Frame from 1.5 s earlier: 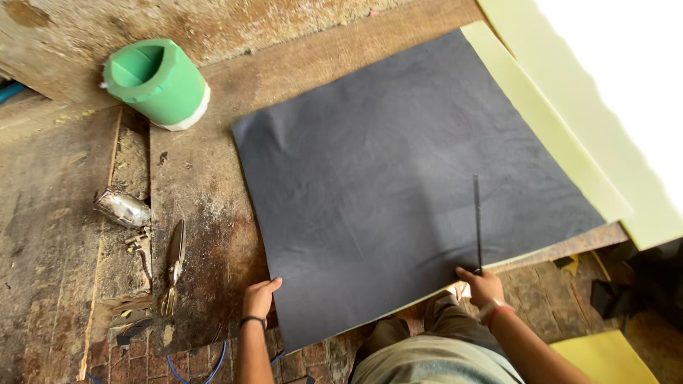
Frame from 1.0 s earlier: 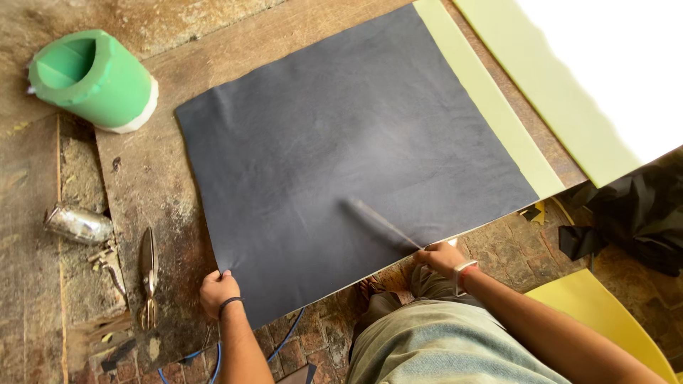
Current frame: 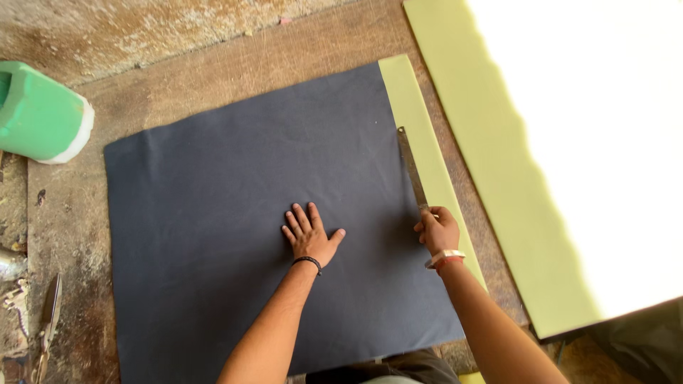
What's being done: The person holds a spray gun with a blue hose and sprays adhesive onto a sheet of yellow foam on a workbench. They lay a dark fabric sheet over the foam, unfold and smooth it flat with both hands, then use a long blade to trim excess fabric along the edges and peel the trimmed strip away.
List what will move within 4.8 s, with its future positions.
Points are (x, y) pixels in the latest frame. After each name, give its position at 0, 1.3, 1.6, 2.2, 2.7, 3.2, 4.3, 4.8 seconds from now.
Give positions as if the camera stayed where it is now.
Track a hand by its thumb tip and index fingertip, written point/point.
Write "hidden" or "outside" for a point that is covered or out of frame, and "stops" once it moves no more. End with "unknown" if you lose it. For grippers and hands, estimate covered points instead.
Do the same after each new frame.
long metal blade: (412, 171) (385, 98) (391, 122) (390, 120) (405, 171) (420, 219) (452, 308) (477, 366)
left hand: (342, 230)/(307, 202) (384, 202)/(360, 143) (385, 202)/(360, 142) (385, 202)/(360, 141) (384, 200)/(361, 140) (405, 270)/(394, 231) (419, 355)/(419, 298) (415, 355)/(414, 296)
right hand: (425, 213)/(422, 215) (399, 140)/(399, 126) (402, 158)/(402, 142) (405, 171)/(405, 156) (423, 227)/(422, 209) (441, 281)/(440, 263) (474, 377)/(473, 354) outside

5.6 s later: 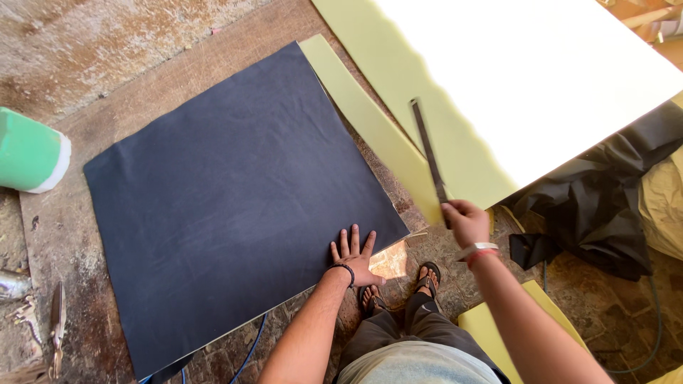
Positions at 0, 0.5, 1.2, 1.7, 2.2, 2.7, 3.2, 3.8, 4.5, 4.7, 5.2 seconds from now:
yellow foam strip: (376, 130) (656, 221) (555, 295) (545, 351) outside outside outside outside hidden hidden hidden
long metal blade: (429, 153) outside (599, 376) (605, 354) outside outside outside outside outside outside outside
left hand: (383, 286)/(371, 231) (381, 294)/(371, 238) (368, 303)/(359, 251) (456, 345)/(453, 318) (549, 364)/(546, 346) (560, 346)/(558, 336) outside outside outside outside outside
right hand: (447, 209)/(445, 208) (653, 358)/(651, 363) outside (574, 375)/(566, 373) outside outside outside outside outside outside outside

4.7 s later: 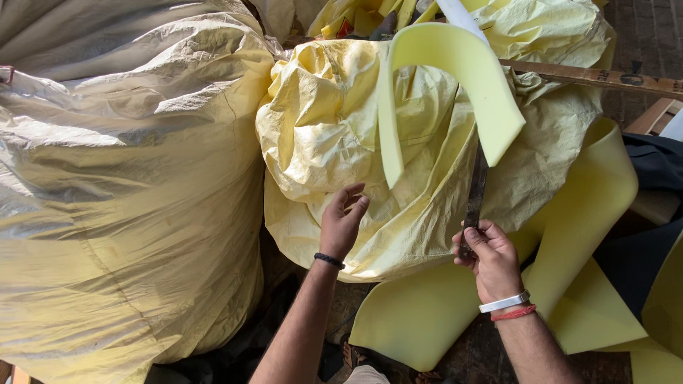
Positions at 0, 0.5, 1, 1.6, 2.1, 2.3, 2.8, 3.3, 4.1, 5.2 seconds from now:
long metal blade: (475, 192) (381, 195) outside outside outside outside outside outside outside outside
left hand: (364, 202)/(361, 189) (331, 361)/(330, 350) outside outside outside outside outside outside outside outside
right hand: (471, 231)/(468, 228) (404, 271)/(402, 268) outside outside outside outside outside outside outside outside

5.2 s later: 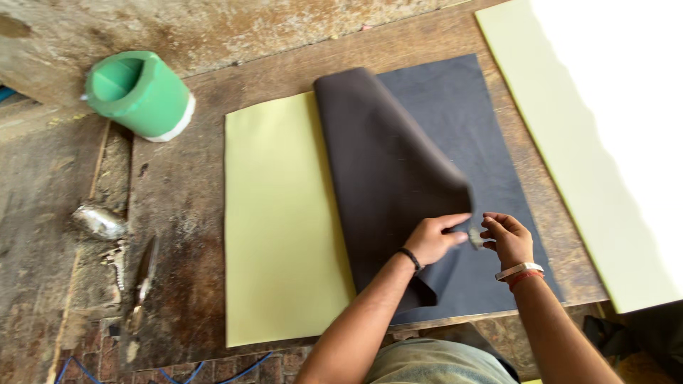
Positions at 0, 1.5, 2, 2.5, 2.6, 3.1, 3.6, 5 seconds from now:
dark fabric sheet: (422, 187) (433, 177) stops
long metal blade: (476, 238) hidden (410, 307) (265, 334) (262, 333) (287, 326) (262, 331) hidden
metal spray gun: (105, 233) (105, 233) (105, 233) (105, 233) (105, 233) (105, 233) (105, 233) (134, 226)
left hand: (456, 236)/(458, 215) (406, 312)/(402, 302) (381, 284)/(372, 270) (293, 356)/(290, 352) (286, 364)/(284, 365) (220, 374)/(209, 375) (172, 330)/(174, 325) (161, 244)/(159, 252)
right hand: (488, 218)/(484, 216) (451, 162)/(449, 161) (378, 274)/(375, 278) (301, 321)/(301, 328) (296, 320)/(296, 326) (249, 279)/(252, 286) (215, 250)/(210, 258) (214, 292)/(216, 294)

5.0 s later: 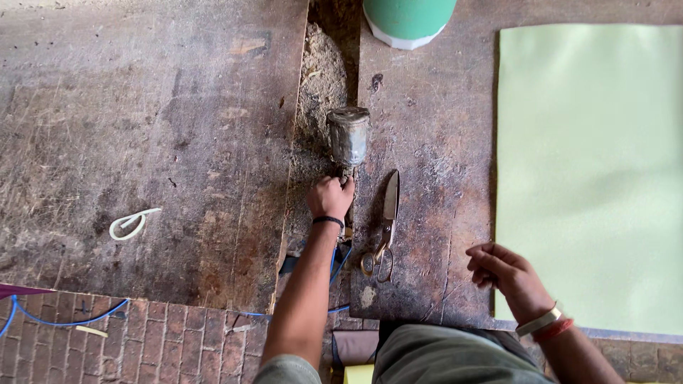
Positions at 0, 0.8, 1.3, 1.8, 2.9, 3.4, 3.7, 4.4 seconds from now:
metal spray gun: (347, 149) (345, 151) (338, 108) (519, 154) outside outside outside outside
blue air hose: (336, 272) (336, 272) (336, 272) (336, 272) (508, 336) (510, 307) (527, 290) (572, 302)
left hand: (350, 175)/(342, 183) (349, 183)/(337, 175) (349, 148)/(340, 141) (485, 227)/(476, 191) (568, 382)/(539, 382) (587, 334)/(566, 333) (611, 312)/(590, 311) (657, 321)/(629, 308)
right hand: (479, 254)/(467, 255) (447, 252)/(436, 249) (460, 261)/(451, 259) (469, 228)/(474, 177) (643, 179)/(632, 158) (674, 61)/(671, 38) outside outside

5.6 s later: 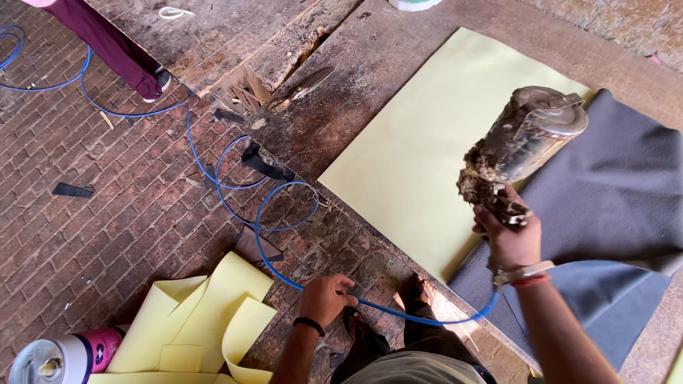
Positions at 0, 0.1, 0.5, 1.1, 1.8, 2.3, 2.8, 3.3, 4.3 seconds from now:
metal spray gun: (514, 158) (518, 169) (536, 191) (595, 171) (667, 145) (549, 210) (536, 218) (551, 178) (335, 87)
blue air hose: (357, 301) (370, 306) (399, 309) (427, 296) (428, 282) (409, 308) (351, 318) (326, 284) (197, 123)
left hand: (357, 302)/(351, 286) (369, 304)/(364, 287) (394, 300)/(393, 282) (418, 285)/(415, 270) (424, 279)/(416, 265) (403, 300)/(400, 284) (347, 316)/(347, 294) (321, 284)/(319, 262) (306, 126)/(307, 119)
right hand: (478, 212)/(494, 185) (493, 221)/(505, 192) (513, 240)/(520, 214) (566, 217)/(577, 194) (618, 188)/(638, 167) (529, 259)/(533, 232) (500, 267)/(509, 241) (500, 218)/(517, 198) (308, 138)/(323, 122)

